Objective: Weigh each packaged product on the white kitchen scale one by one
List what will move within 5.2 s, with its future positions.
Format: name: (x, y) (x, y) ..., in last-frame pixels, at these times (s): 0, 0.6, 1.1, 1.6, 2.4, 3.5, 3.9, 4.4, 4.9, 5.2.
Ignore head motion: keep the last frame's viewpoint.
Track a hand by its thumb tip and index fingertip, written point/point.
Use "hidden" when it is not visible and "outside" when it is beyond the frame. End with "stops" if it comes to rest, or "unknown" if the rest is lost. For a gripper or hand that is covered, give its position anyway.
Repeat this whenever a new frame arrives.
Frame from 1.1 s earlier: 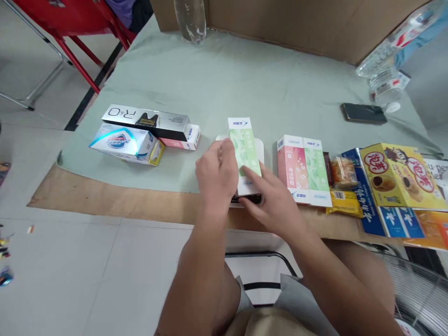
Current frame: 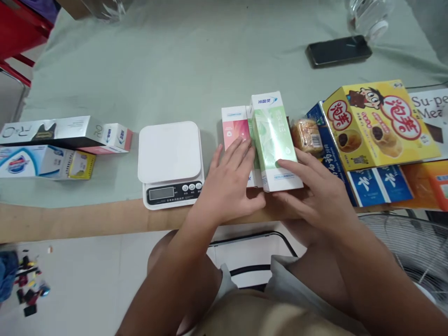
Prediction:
silver and black PRO toothpaste box: (46, 132) (46, 132) (46, 132) (46, 132) (15, 96) (172, 142) (229, 143) (241, 143) (242, 146) (243, 148)
left hand: (260, 188)/(257, 149) (272, 192)/(261, 147) (275, 197)/(253, 134) (93, 145)/(118, 132) (35, 158)/(27, 119) (145, 149)/(153, 137) (221, 167)/(225, 140) (249, 165)/(228, 125) unknown
right hand: (276, 186)/(272, 164) (271, 182)/(267, 160) (273, 194)/(287, 150) unknown

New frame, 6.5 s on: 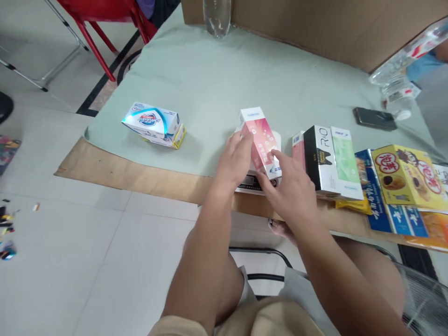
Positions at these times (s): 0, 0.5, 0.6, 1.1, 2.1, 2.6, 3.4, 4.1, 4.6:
pink and white toothpaste box: (260, 142) (247, 140) (243, 139) (248, 139) (277, 144) (290, 146) stops
blue and white soap box: (150, 120) (150, 120) (150, 120) (150, 120) (150, 120) (150, 120) (148, 122) (256, 142) (274, 147)
right hand: (260, 171)/(269, 151) (256, 175)/(270, 148) (254, 176)/(266, 149) (256, 176)/(247, 158) (284, 206)/(277, 202) (286, 204)/(283, 197) (165, 140)/(155, 118) (254, 170)/(269, 148) (275, 174)/(280, 149)

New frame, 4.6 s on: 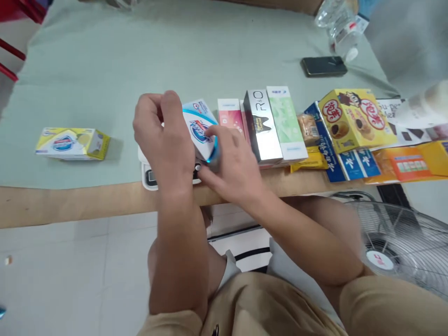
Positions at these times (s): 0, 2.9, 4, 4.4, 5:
blue and white soap box: (199, 131) hidden (302, 180) stops
yellow and white soap box: (71, 144) (164, 136) (351, 181) (333, 171) (327, 174)
left hand: (180, 95)/(206, 112) (74, 122)/(124, 137) (387, 209)/(351, 243) (343, 194)/(342, 221) outside
right hand: (205, 163)/(201, 132) (183, 154)/(171, 129) (345, 195)/(348, 175) (340, 185)/(333, 172) outside

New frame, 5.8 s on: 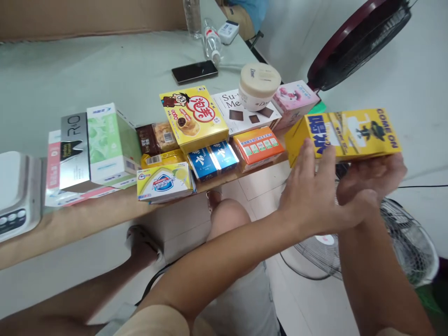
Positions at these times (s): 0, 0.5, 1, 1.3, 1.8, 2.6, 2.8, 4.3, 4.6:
tall yellow COME ON WATER box: (344, 136) hidden outside outside outside outside outside outside outside

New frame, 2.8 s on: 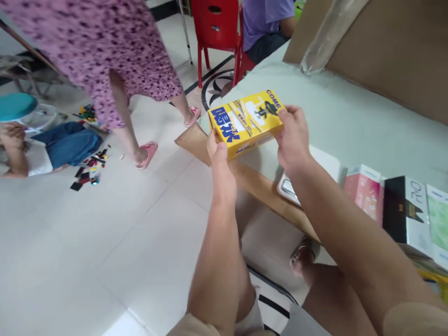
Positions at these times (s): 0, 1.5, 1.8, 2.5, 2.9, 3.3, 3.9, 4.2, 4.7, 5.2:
tall yellow COME ON WATER box: (249, 122) (196, 116) (196, 116) (196, 116) (196, 116) (196, 116) (196, 116) (196, 116) (196, 116) (198, 125)
yellow cream puff snack box: outside outside outside outside outside (360, 159) (326, 162) (332, 155) (279, 103) (239, 104)
right hand: (280, 109)/(282, 110) outside unknown

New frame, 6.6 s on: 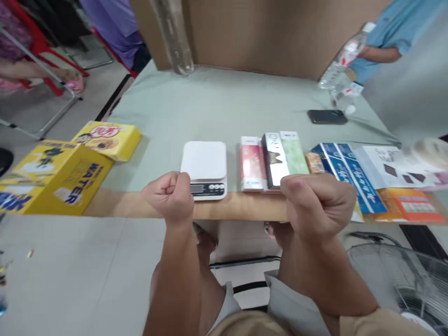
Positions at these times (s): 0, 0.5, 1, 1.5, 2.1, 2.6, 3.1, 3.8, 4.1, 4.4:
round cream Dove jar: (425, 157) (425, 157) (430, 148) (444, 112) (201, 154) (195, 158) (195, 162) (94, 197) (88, 198) (88, 198)
left hand: (185, 179)/(167, 200) (365, 164)/(362, 166) (421, 162)/(430, 130) (440, 138)/(435, 92) (217, 167)/(184, 138) (203, 164)/(171, 139) outside/(22, 260) (27, 255)/(48, 221) outside outside/(32, 275)
right hand: (286, 176)/(313, 212) outside (446, 161)/(447, 180) outside (267, 182)/(279, 192) (218, 182)/(227, 181) (187, 177)/(192, 148) (98, 219)/(84, 190) (93, 217)/(87, 187) (177, 213)/(174, 210)

